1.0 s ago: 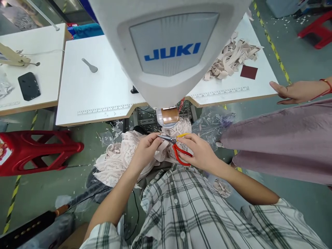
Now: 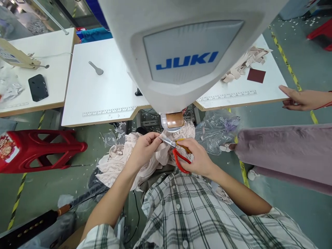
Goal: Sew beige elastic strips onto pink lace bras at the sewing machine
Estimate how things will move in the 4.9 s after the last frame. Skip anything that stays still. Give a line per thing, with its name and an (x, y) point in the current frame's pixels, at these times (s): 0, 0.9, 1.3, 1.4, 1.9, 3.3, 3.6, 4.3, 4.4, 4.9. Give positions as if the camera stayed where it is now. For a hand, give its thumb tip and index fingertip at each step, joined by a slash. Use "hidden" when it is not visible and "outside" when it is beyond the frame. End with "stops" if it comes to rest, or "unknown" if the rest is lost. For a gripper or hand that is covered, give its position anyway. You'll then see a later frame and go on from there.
red and yellow scissors: (177, 149) (217, 106) (221, 88) stops
pink lace bra: (165, 151) (182, 148) (187, 150) (186, 157) (194, 133) (194, 126) (193, 128) (190, 128) stops
left hand: (165, 135)/(164, 141) (158, 136)/(161, 133) (175, 142)/(169, 149) (186, 146)/(179, 153) (179, 129)/(178, 124) (178, 121)/(178, 116) (178, 122)/(177, 118) (174, 124)/(174, 119) (173, 124)/(173, 120) (171, 123)/(171, 119)
right hand: (178, 159)/(174, 144) (219, 111)/(219, 105) (197, 147)/(191, 135) (194, 166)/(181, 145) (187, 106)/(189, 106) (182, 96)/(181, 97) (182, 97)/(180, 96) (184, 99)/(183, 99) (184, 99)/(183, 99) (187, 102)/(186, 101)

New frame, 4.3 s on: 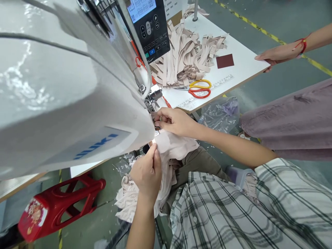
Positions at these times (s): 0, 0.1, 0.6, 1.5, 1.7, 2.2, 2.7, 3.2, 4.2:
pink lace bra: (173, 147) (173, 148) (172, 149) (179, 165) (180, 168) (187, 184) (209, 185) (195, 168) (183, 179)
left hand: (155, 151)/(155, 145) (155, 151)/(155, 145) (152, 152)/(153, 145) (178, 171)/(177, 165) (173, 171)/(175, 170) (155, 220)/(165, 226) (209, 170)/(199, 178) (183, 159)/(182, 168) (168, 169)/(173, 171)
right hand: (156, 124)/(156, 123) (156, 124)/(157, 123) (159, 126)/(159, 124) (185, 182)/(185, 184) (188, 188)/(189, 198) (194, 146)/(190, 141) unknown

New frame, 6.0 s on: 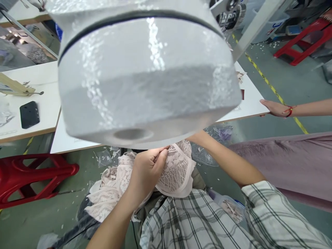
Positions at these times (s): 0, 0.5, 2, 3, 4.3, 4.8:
pink lace bra: (175, 171) (178, 170) (177, 166) (181, 162) (185, 155) (181, 156)
left hand: (165, 150)/(170, 146) (166, 148)/(170, 146) (159, 153)/(164, 149) (164, 159)/(163, 149) (177, 158)/(172, 143) (167, 155)/(157, 141)

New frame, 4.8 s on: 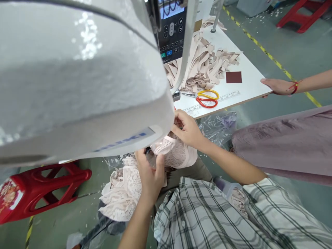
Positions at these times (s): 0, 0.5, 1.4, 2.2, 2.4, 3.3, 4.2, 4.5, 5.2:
pink lace bra: (174, 153) (172, 155) (182, 165) (186, 190) (182, 187) (267, 187) outside hidden hidden
beige elastic strip: hidden (168, 133) (169, 136) (173, 180) hidden hidden hidden hidden hidden
left hand: (160, 153)/(149, 140) (146, 149)/(152, 153) (154, 155)/(158, 167) (167, 168)/(165, 185) (162, 165)/(162, 184) (220, 137)/(214, 148) (236, 147)/(231, 149) (210, 161)/(209, 163) (219, 179)/(210, 176)
right hand: (168, 124)/(169, 124) (167, 142)/(172, 137) (172, 150)/(173, 142) (179, 184)/(180, 182) (180, 179)/(180, 178) (222, 152)/(216, 148) unknown

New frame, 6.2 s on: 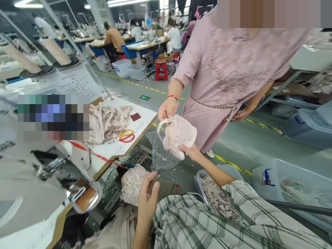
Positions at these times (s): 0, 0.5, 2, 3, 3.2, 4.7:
pink lace bra: (179, 136) (76, 235) outside (61, 228) (70, 227) (53, 232)
beige elastic strip: hidden hidden outside hidden hidden (89, 225)
left hand: (158, 181)/(157, 174) (88, 213)/(100, 204) outside (107, 217)/(121, 210) (100, 212)/(113, 202) (101, 213)/(103, 207)
right hand: (179, 147)/(173, 140) outside/(124, 233) (122, 185)/(129, 177) (103, 202)/(106, 203) (102, 210)/(106, 210) (103, 210)/(105, 212)

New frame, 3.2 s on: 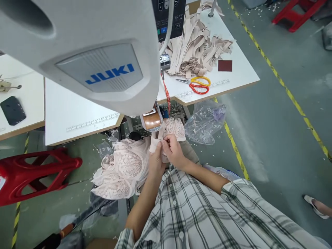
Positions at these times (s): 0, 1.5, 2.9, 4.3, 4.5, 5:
pink lace bra: (160, 149) (154, 147) (162, 142) (153, 141) (147, 145) (135, 133)
beige elastic strip: hidden (151, 144) (158, 141) (178, 141) (170, 158) (136, 123)
left hand: (161, 142)/(167, 139) (163, 144)/(164, 139) (170, 146)/(171, 144) (128, 150)/(147, 131) (107, 166)/(120, 129) (152, 140)/(152, 128)
right hand: (162, 141)/(163, 142) (166, 143)/(165, 145) (175, 143)/(176, 141) (166, 136)/(163, 137) (158, 134)/(154, 135) (155, 118)/(163, 119)

